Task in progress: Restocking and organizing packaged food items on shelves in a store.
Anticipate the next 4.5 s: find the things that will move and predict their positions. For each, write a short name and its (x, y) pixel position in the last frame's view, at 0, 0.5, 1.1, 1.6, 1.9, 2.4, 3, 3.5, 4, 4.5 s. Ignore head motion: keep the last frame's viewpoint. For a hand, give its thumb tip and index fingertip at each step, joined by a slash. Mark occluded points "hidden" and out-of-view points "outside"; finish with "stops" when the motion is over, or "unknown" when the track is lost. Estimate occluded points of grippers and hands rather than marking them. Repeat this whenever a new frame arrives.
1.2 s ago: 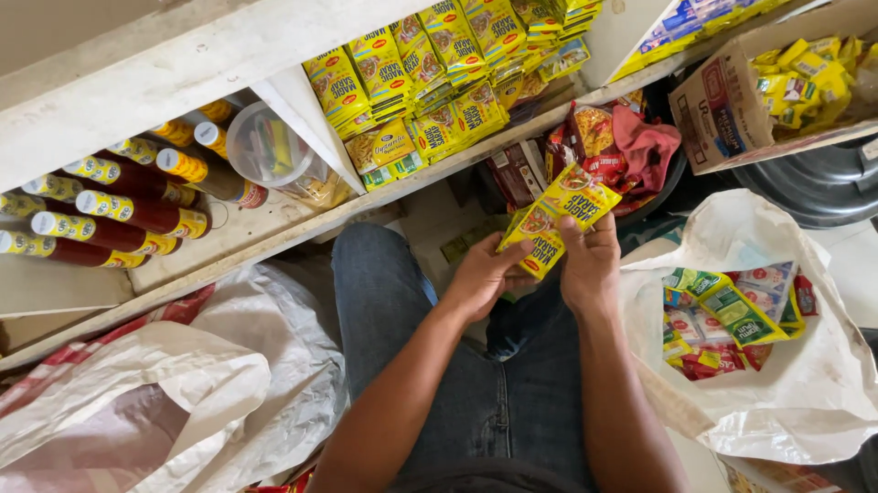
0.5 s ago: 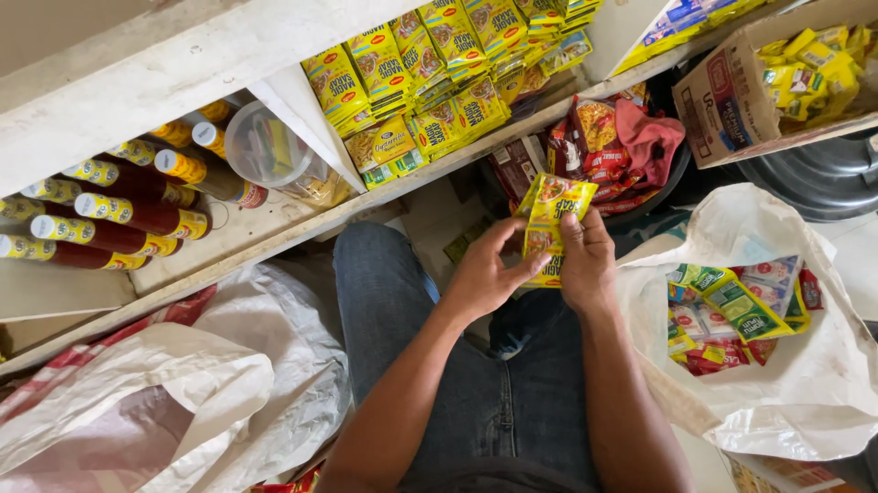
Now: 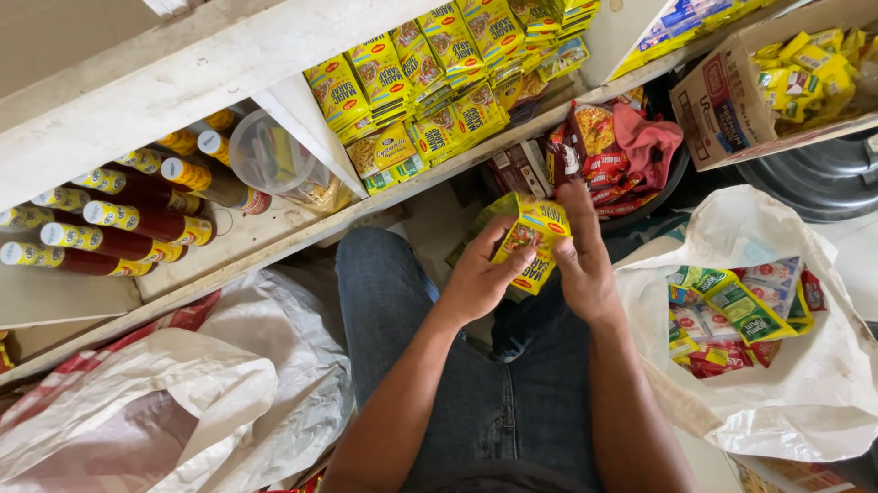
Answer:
strip of yellow Magic Sarap sachets: (532, 241) (553, 250) (556, 260) (561, 251) (545, 254) (531, 258) (552, 242) (509, 249) (504, 251) (503, 240)
left hand: (530, 251)/(531, 223) (548, 289)/(533, 251) (512, 232)/(551, 253) (532, 266)/(539, 226) (541, 275)/(549, 230) (530, 268)/(521, 212) (543, 266)/(531, 219) (488, 241)/(491, 227) (497, 215)/(514, 216) (489, 205)/(504, 205)
right hand: (559, 237)/(566, 193) (573, 228)/(559, 219) (593, 234)/(586, 233) (627, 203)/(612, 211) (569, 199)/(568, 204) (558, 215)/(540, 224) (581, 224)/(574, 228) (544, 250)/(523, 224) (522, 233)/(514, 232) (509, 235)/(508, 226)

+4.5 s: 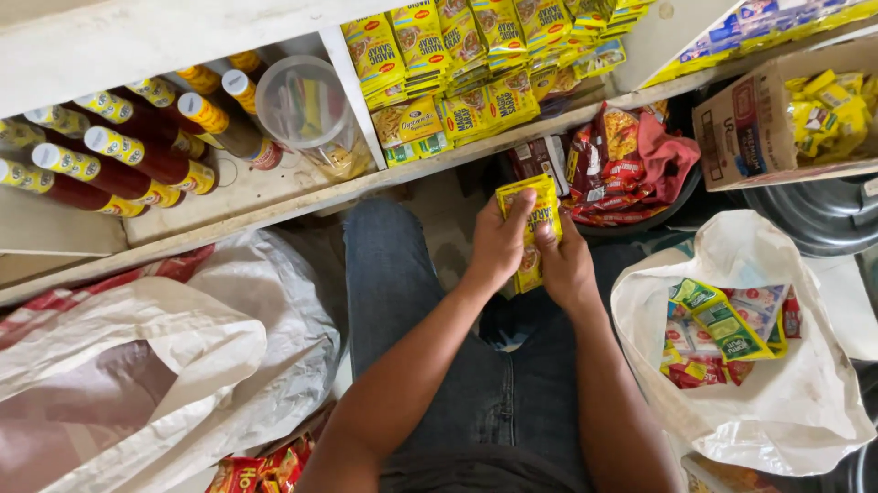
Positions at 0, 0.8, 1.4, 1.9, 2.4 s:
strip of yellow Magic Sarap sachets: (531, 229) (565, 227) (596, 241) (542, 256) (544, 248)
left hand: (525, 191)/(537, 194) (527, 203)/(537, 181) (517, 210)/(555, 226) (486, 199)/(529, 205) (536, 229)/(553, 215)
right hand: (539, 225)/(536, 216) (582, 220)/(564, 209) (662, 240)/(614, 216) (598, 247)/(565, 240) (569, 241)/(561, 236)

